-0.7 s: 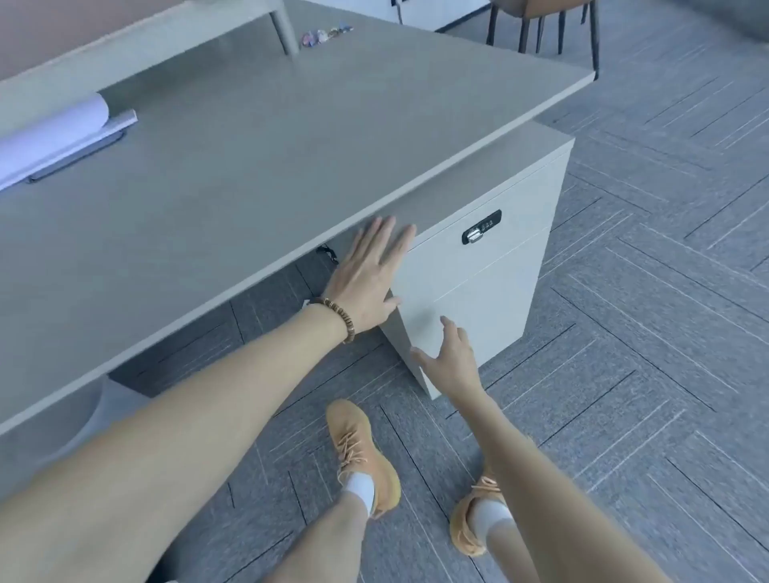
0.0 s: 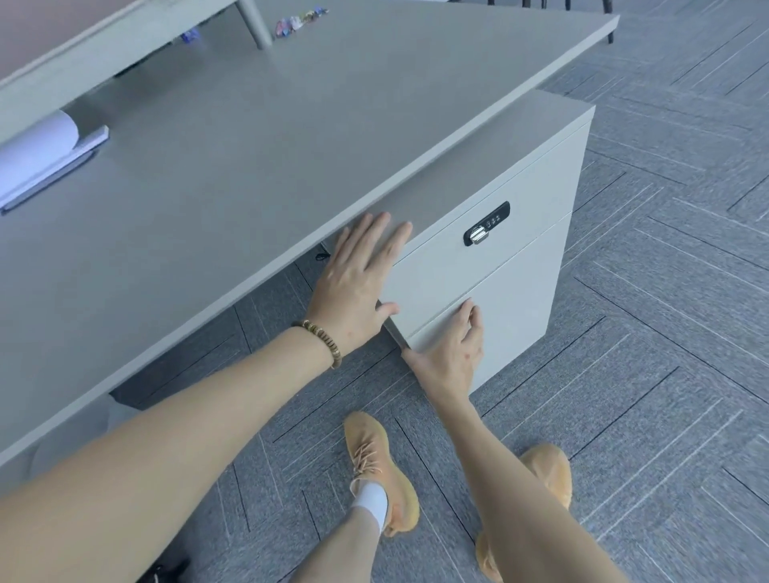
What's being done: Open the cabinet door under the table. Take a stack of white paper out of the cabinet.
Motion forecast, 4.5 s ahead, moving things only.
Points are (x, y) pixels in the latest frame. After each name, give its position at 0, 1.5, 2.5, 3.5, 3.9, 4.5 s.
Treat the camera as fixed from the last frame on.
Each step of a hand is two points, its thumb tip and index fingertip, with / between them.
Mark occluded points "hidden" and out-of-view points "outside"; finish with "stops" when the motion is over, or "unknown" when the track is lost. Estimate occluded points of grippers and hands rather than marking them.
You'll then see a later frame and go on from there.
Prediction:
light gray cabinet door: (501, 307) (635, 320) (658, 304) stops
stack of white paper: hidden (460, 332) (460, 332) (451, 317) (487, 346) (493, 347)
left hand: (394, 307)/(401, 223) (459, 322)/(397, 246) (474, 371)/(443, 354) (468, 363)/(439, 357) (484, 382)/(450, 378) (480, 379)/(466, 392)
right hand: (403, 351)/(470, 303) (614, 328)/(695, 279) (501, 354)/(511, 341) (483, 331)/(488, 327) (534, 382)/(534, 375) (530, 381)/(526, 368)

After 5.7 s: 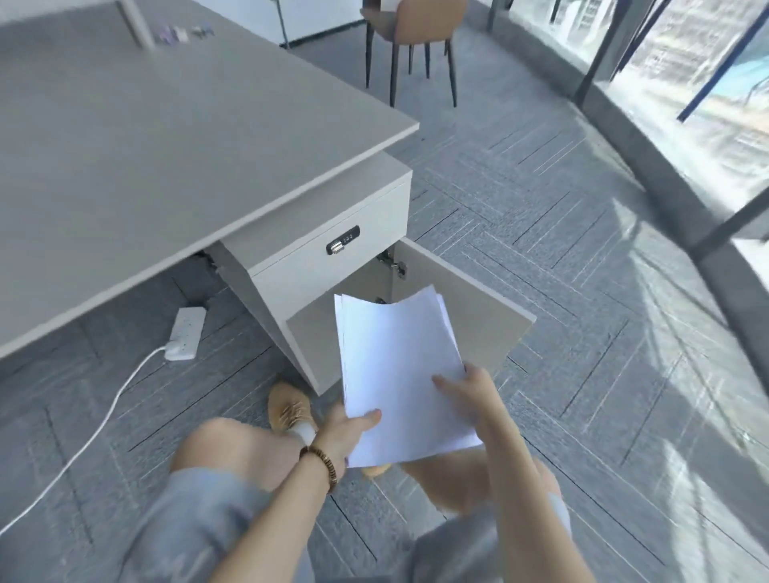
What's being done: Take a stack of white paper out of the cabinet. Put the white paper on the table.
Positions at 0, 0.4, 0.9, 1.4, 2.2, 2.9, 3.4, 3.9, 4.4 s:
stack of white paper: (400, 379) (360, 327) outside outside outside outside (107, 102) (174, 91) (178, 89)
left hand: (379, 417)/(380, 409) (306, 402)/(311, 366) outside outside outside outside (63, 99)/(61, 100) (126, 78)/(117, 99) (136, 90)/(122, 104)
right hand: (435, 379)/(438, 378) (450, 344)/(447, 325) outside outside outside outside (133, 61)/(162, 82) (213, 59)/(227, 75) (217, 68)/(235, 73)

